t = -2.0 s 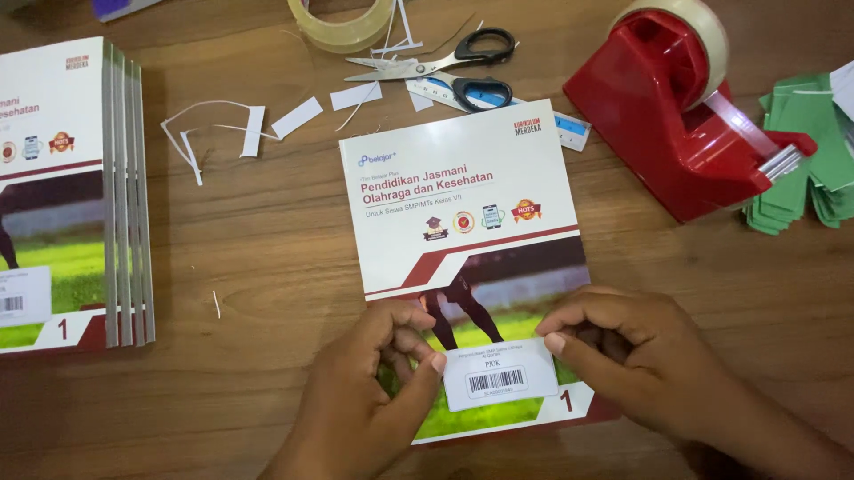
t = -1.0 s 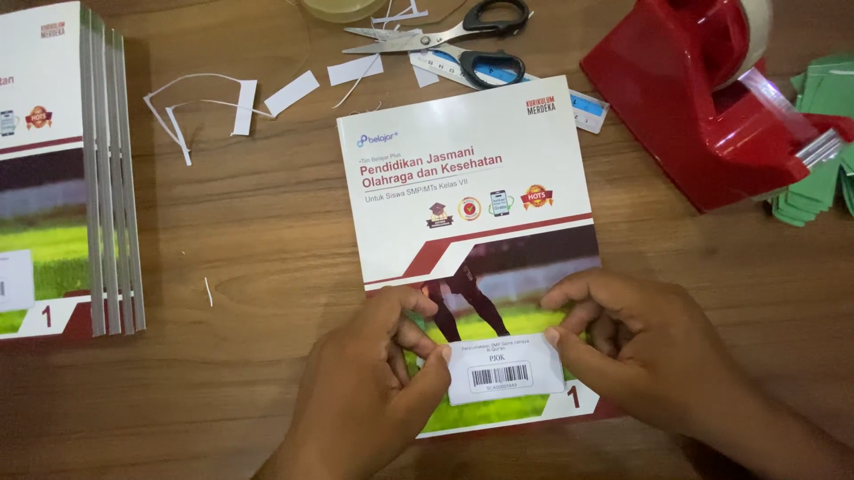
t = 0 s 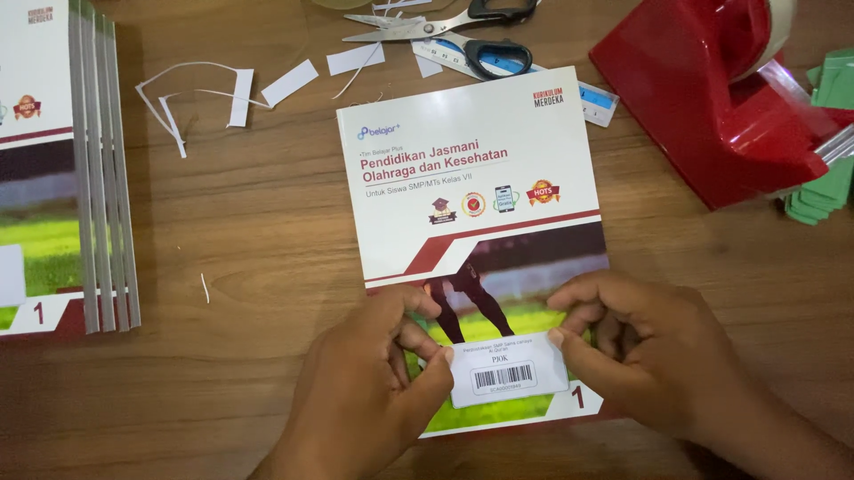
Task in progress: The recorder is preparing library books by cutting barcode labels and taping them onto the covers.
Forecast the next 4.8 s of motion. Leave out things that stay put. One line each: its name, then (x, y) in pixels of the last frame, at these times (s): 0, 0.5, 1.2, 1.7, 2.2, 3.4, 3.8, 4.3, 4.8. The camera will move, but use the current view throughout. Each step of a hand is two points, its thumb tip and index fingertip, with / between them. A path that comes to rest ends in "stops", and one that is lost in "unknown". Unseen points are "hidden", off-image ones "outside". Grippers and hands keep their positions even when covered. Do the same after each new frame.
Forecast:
long clear tape strip: (502, 343) (500, 344) (499, 347) (501, 346) (499, 345) hidden (504, 319) (504, 319) hidden
left hand: (441, 364)/(438, 319) (440, 367)/(436, 323) (437, 368)/(432, 323) (438, 369)/(436, 322) (439, 366)/(434, 323) (475, 408)/(455, 334) (473, 427)/(443, 344) (499, 431)/(472, 329) (367, 317)/(379, 293)
right hand: (568, 351)/(557, 317) (563, 352)/(556, 315) (565, 355)/(553, 326) (569, 356)/(557, 336) (562, 356)/(557, 338) (485, 434)/(480, 338) (563, 386)/(571, 321) (576, 397)/(568, 324) outside

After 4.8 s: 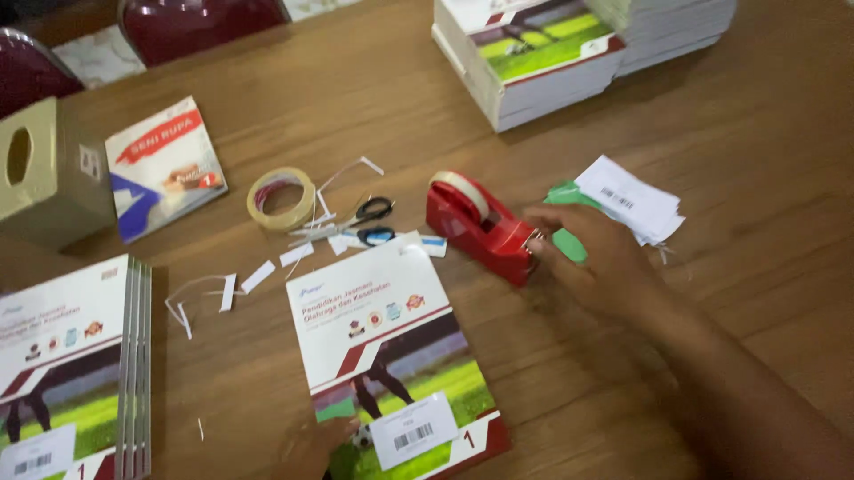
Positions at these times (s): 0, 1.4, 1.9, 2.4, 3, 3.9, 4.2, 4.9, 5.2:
physical education textbook with soccer cover: (390, 357) (390, 357) (390, 357) (390, 357) (390, 357) (390, 357) (382, 354) (429, 447) (412, 452)
short clear tape strip: hidden hidden (549, 252) (550, 295) (451, 387) (435, 404) (453, 395) (484, 372) (479, 377)
left hand: (346, 450)/(355, 426) (367, 443)/(370, 402) (380, 450)/(366, 405) (380, 462)/(368, 391) (373, 456)/(356, 405) (421, 406)/(426, 372) (398, 401)/(401, 362) (449, 463)/(406, 413) outside/(403, 410)
right hand: (538, 250)/(527, 220) (567, 255)/(552, 234) (556, 261)/(550, 258) (553, 308)/(549, 301) (459, 399)/(443, 389) (451, 418)/(432, 361) (461, 406)/(447, 356) (489, 383)/(475, 313) (485, 389)/(470, 319)

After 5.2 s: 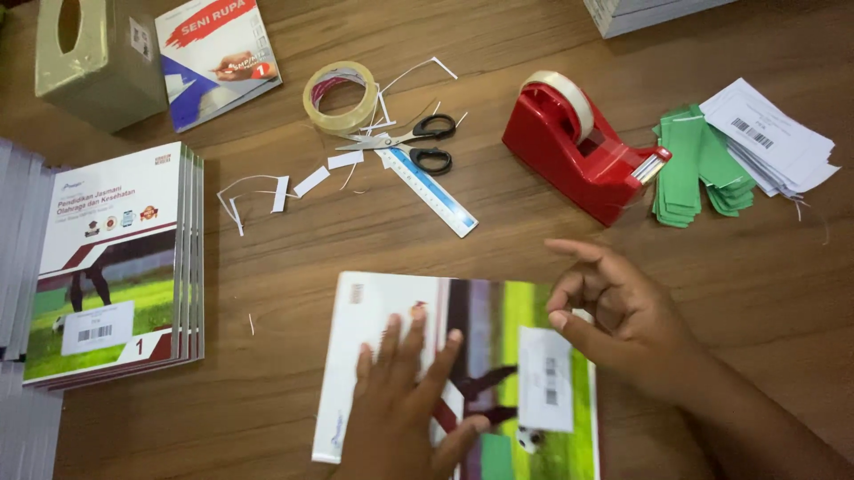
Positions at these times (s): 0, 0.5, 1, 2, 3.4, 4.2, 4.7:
physical education textbook with soccer cover: (458, 377) (427, 337) stops
short clear tape strip: (552, 312) (517, 357) (507, 340) (499, 277) stops
left hand: (485, 423)/(458, 335) (492, 381)/(484, 318) (489, 350)/(491, 339) (477, 286)/(478, 281) (478, 287)/(472, 240) stops
right hand: (558, 325)/(550, 247) (533, 370)/(501, 301) (527, 351)/(517, 302) (527, 288)/(518, 285) (530, 295)/(515, 252) stops

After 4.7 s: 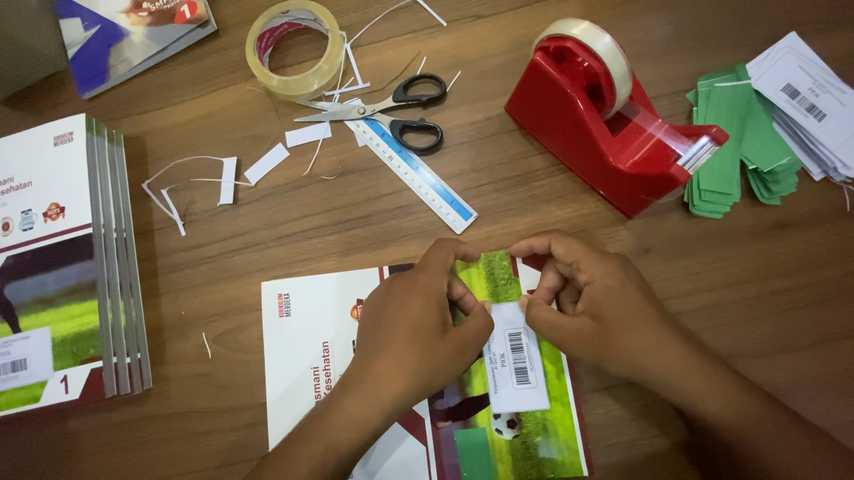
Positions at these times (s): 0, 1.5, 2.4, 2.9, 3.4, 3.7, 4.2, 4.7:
short clear tape strip: hidden hidden hidden hidden (702, 161) (691, 170) (686, 237) (565, 453)
left hand: (476, 317)/(469, 259) (482, 309)/(459, 255) (473, 298)/(465, 268) (464, 299)/(456, 277) (468, 299)/(459, 275) (468, 297)/(460, 273) (473, 287)/(456, 266) (547, 464)/(546, 429)
right hand: (533, 312)/(516, 258) (535, 298)/(523, 252) (702, 134)/(695, 65) (666, 144)/(666, 68) (720, 170)/(713, 108) (707, 179)/(700, 116) (711, 243)/(711, 144) (586, 468)/(552, 353)

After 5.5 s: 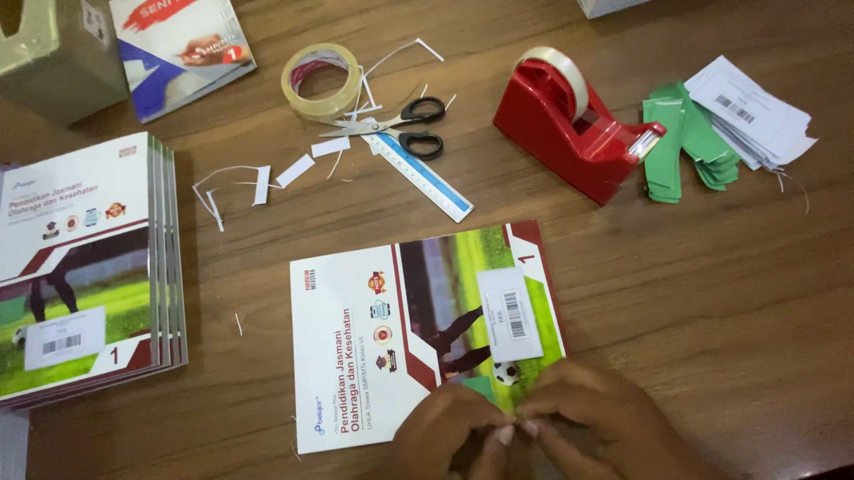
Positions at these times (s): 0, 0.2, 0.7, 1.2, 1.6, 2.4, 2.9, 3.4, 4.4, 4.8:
short clear tape strip: (518, 425) (516, 414) (515, 368) (520, 361) (523, 355) (523, 360) (520, 361) (522, 359) stops
left hand: (505, 435)/(504, 429) (502, 425)/(502, 415) (497, 381)/(498, 374) (496, 370)/(497, 363) (500, 360)/(500, 356) (501, 369)/(487, 321) (500, 369)/(486, 321) (500, 369)/(488, 320) (495, 358)/(480, 319) (495, 359)/(479, 322)
right hand: (538, 435)/(527, 424) (538, 423)/(523, 409) (542, 377)/(539, 379) (545, 369)/(530, 357) (550, 366)/(540, 354) (546, 374)/(529, 327) (545, 372)/(527, 326) (544, 369)/(527, 322) (519, 363)/(539, 279) (547, 353)/(539, 298)

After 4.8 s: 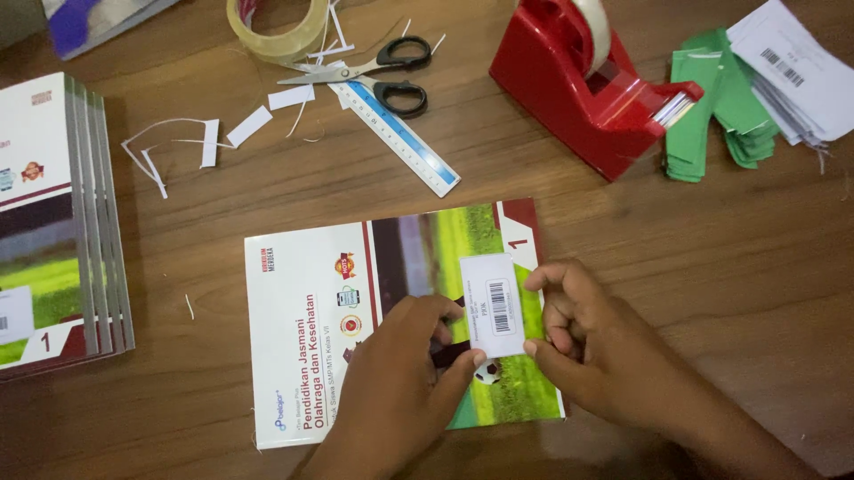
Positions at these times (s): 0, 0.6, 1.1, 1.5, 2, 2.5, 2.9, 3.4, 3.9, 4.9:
physical education textbook with soccer cover: (398, 323) (400, 345) (396, 294) (380, 275) (386, 258) stops
black-handled scissors: (352, 72) (352, 72) (367, 83) (370, 60) stops
blue and white ruler: (398, 133) (398, 133) (434, 107) (438, 80) stops
short clear tape strip: (486, 256) (484, 276) hidden hidden hidden hidden hidden hidden hidden hidden
short clear tape strip: (503, 355) (499, 384) hidden hidden hidden hidden hidden hidden hidden hidden
white rectangular paper scrap: (291, 96) (291, 96) (302, 133) (311, 112) stops
left hand: (474, 361)/(458, 317) (517, 415)/(459, 322) (352, 384)/(340, 312) outside/(385, 356) (381, 446)/(395, 346) (390, 431)/(414, 363) (387, 436)/(410, 368) (382, 432)/(375, 352) (379, 426)/(369, 386) (426, 376)/(426, 317)
right hand: (532, 353)/(528, 291) (551, 315)/(556, 260) (516, 372)/(510, 307) (469, 471)/(409, 358) (472, 419)/(414, 358) (474, 411)/(423, 321) (486, 405)/(447, 374) (488, 401)/(497, 377) (560, 283)/(562, 260) (747, 152)/(744, 98)

